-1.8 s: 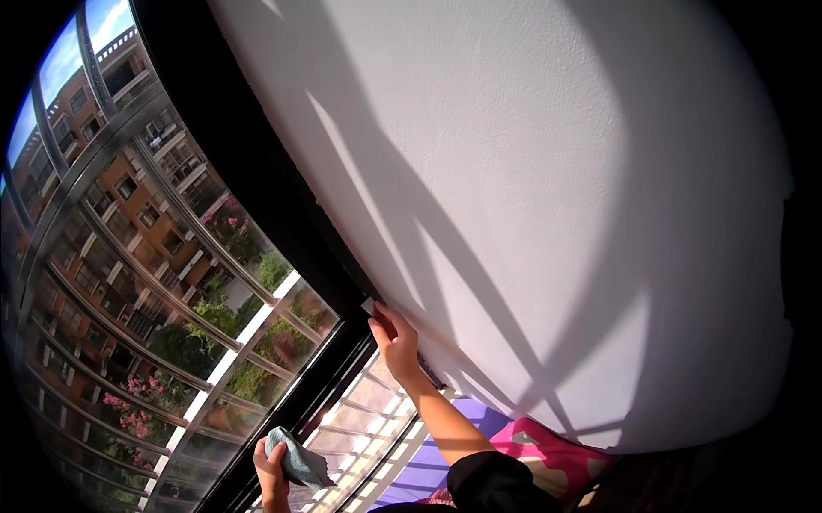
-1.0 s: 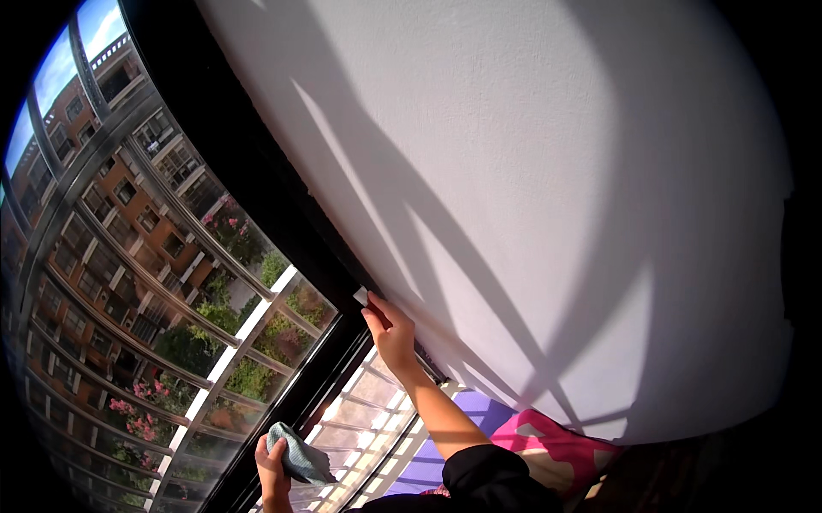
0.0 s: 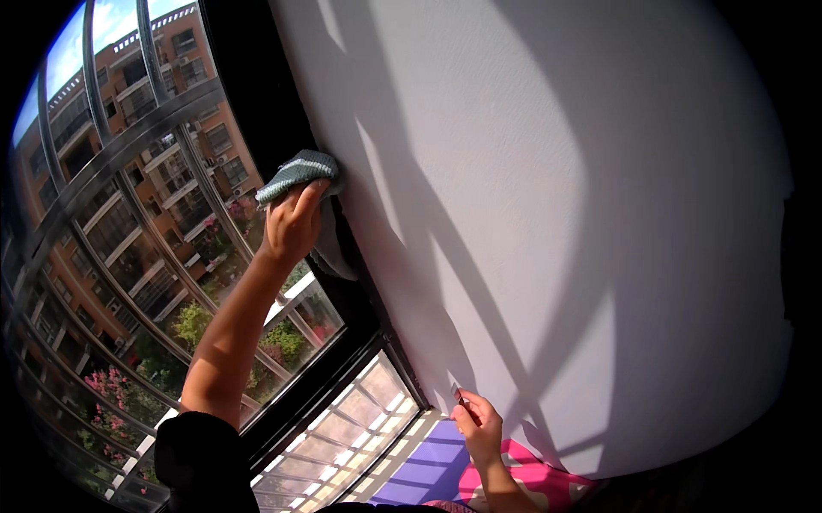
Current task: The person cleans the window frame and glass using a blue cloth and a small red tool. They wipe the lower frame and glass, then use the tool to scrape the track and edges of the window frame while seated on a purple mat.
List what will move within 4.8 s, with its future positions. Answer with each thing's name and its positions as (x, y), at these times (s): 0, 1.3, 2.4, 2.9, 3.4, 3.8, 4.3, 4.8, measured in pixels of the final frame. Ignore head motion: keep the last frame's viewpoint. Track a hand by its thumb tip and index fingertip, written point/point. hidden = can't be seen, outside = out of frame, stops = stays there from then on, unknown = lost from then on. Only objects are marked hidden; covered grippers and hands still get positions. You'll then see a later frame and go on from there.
blue cleaning cloth: (306, 180) (321, 495) (284, 500) outside (223, 505) (225, 496) outside outside
small red scraper: (465, 404) (286, 467) outside outside (208, 507) (216, 510) outside outside
left hand: (313, 195)/(323, 177) (300, 473)/(314, 474) outside outside (210, 512)/(201, 507) (212, 506)/(205, 504) outside outside
right hand: (455, 408)/(457, 392) (305, 454)/(297, 450) (273, 491)/(277, 488) (244, 512)/(244, 509) (235, 485)/(221, 483) (243, 502)/(227, 494) outside/(205, 508) outside

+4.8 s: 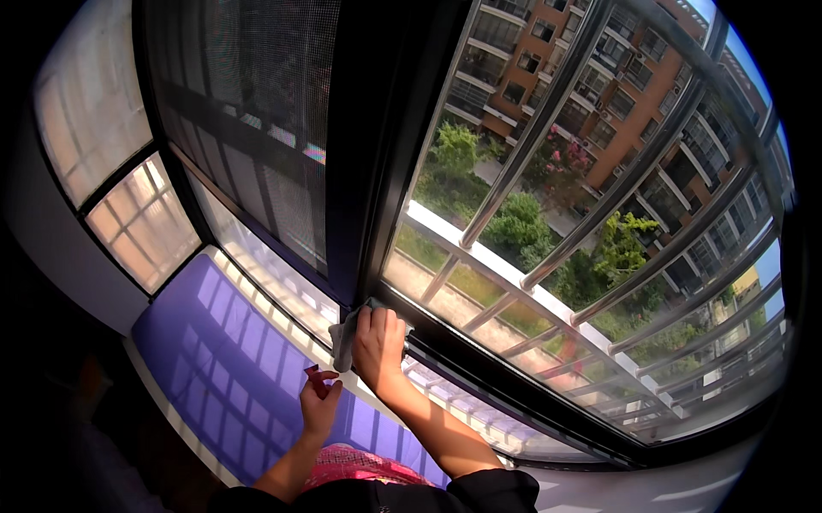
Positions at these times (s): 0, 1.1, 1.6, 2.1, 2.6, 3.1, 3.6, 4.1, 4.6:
blue cleaning cloth: (353, 331) (558, 432) (557, 451) (611, 452) (585, 456) (607, 451) (569, 428) (449, 355) (560, 436)
small red scraper: (317, 382) (337, 383) (385, 420) (411, 434) (406, 421) (409, 430) (388, 423) (360, 420) (359, 424)
left hand: (340, 383)/(335, 376) (351, 394)/(350, 392) (398, 433)/(396, 428) (420, 446)/(419, 443) (416, 433)/(415, 429) (419, 443)/(417, 439) (398, 436)/(397, 433) (376, 432)/(374, 429) (375, 435)/(375, 433)
right hand: (363, 327)/(365, 317) (539, 430)/(550, 428) (587, 447)/(587, 445) (602, 451)/(601, 452) (627, 444)/(630, 444) (609, 447)/(609, 449) (537, 416)/(545, 421) (415, 355)/(427, 343) (563, 432)/(566, 430)

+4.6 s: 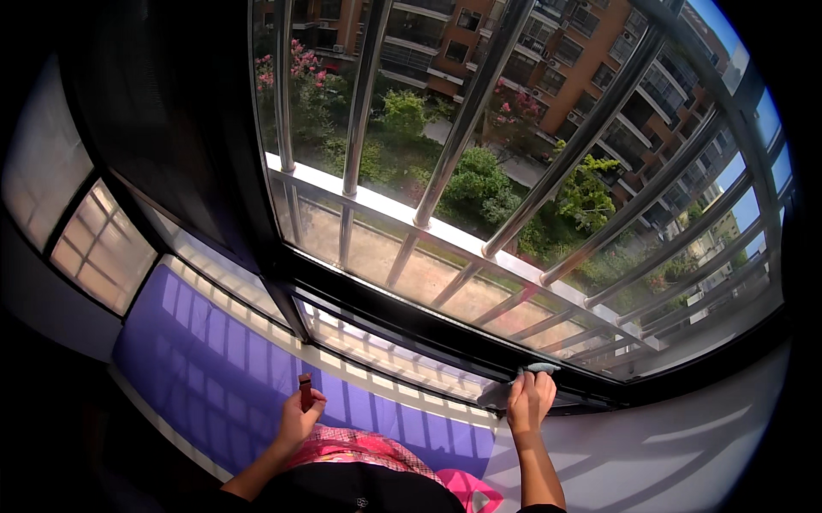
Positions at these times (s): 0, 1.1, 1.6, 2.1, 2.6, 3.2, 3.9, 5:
blue cleaning cloth: (516, 382) (290, 289) (453, 371) (550, 392) (493, 380) (485, 379) (504, 378) (603, 400)
small red scraper: (306, 392) (257, 380) (276, 383) (360, 400) (406, 366) (399, 354) (376, 343) (434, 325)
black-framed sliding glass window: (527, 160) (527, 160) (527, 160) (527, 160) (527, 160) (527, 160) (527, 160) (620, 170)
left hand: (323, 402)/(323, 399) (274, 389)/(273, 387) (291, 389)/(292, 386) (369, 380)/(366, 371) (418, 344)/(413, 333) (401, 329)/(405, 321) (381, 317)/(380, 315) (445, 296)/(468, 291)
right hand: (519, 378)/(523, 375) (298, 290)/(301, 277) (473, 357)/(476, 352) (586, 375)/(578, 372) (516, 352)/(519, 348) (500, 351)/(503, 348) (549, 354)/(562, 350) (637, 382)/(648, 375)

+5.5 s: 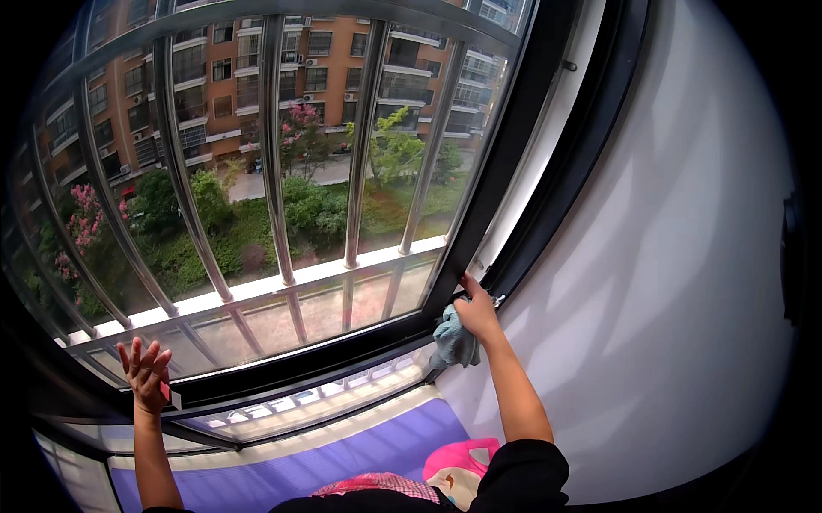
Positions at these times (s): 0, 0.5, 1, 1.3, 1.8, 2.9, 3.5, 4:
blue cleaning cloth: (452, 339) (389, 367) (406, 399) (377, 376) (339, 413) (244, 433) (205, 456) (228, 477)
small red scraper: (168, 394) (182, 399) (198, 404) (203, 394) (155, 406) (237, 501) outside (149, 474)
black-framed sliding glass window: (257, 167) (225, 178) (198, 186) (209, 185) (158, 214) (73, 295) (50, 319) (73, 333)
left hand: (154, 362)/(166, 351) (142, 382)/(143, 374) (196, 370)/(199, 361) (192, 362)/(199, 348) (147, 385)/(153, 372) (231, 493)/(232, 487) (245, 512)/(247, 507) (140, 441)/(137, 434)
right hand: (458, 299)/(460, 269) (394, 326)/(401, 287) (399, 355)/(394, 345) (375, 344)/(380, 315) (327, 369)/(339, 329) (213, 400)/(210, 364) (182, 428)/(173, 384) (212, 457)/(202, 447)

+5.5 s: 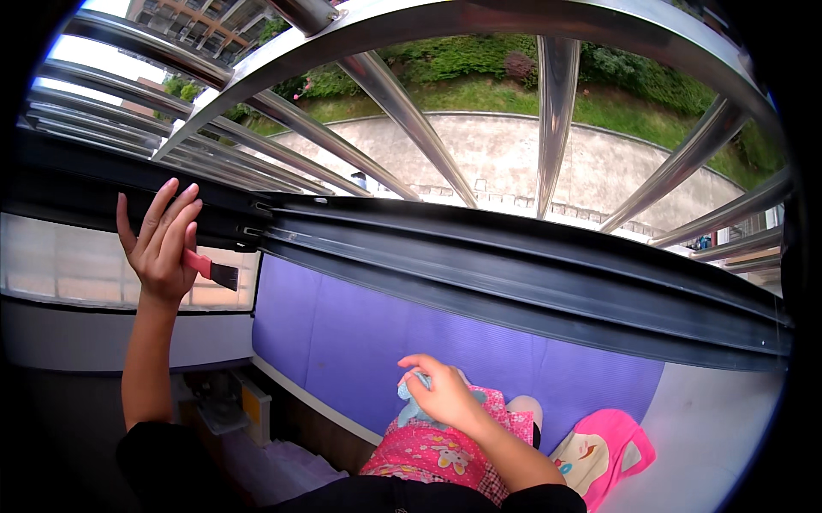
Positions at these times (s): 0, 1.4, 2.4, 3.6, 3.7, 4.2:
blue cleaning cloth: (416, 400) (325, 363) (338, 337) (329, 299) (329, 299) (315, 299)
small red scraper: (207, 268) (319, 375) (299, 237) (286, 231) (284, 230) (275, 222)
black-framed sliding glass window: (141, 180) (102, 171) stops
left hand: (191, 216)/(195, 203) (350, 385)/(363, 381) (333, 327)/(315, 295) (328, 281)/(317, 270) stops
right hand: (409, 376)/(404, 361) (315, 382)/(321, 365) (309, 244)/(308, 233) (312, 250)/(296, 224) (313, 251)/(298, 228) (298, 251)/(287, 230)

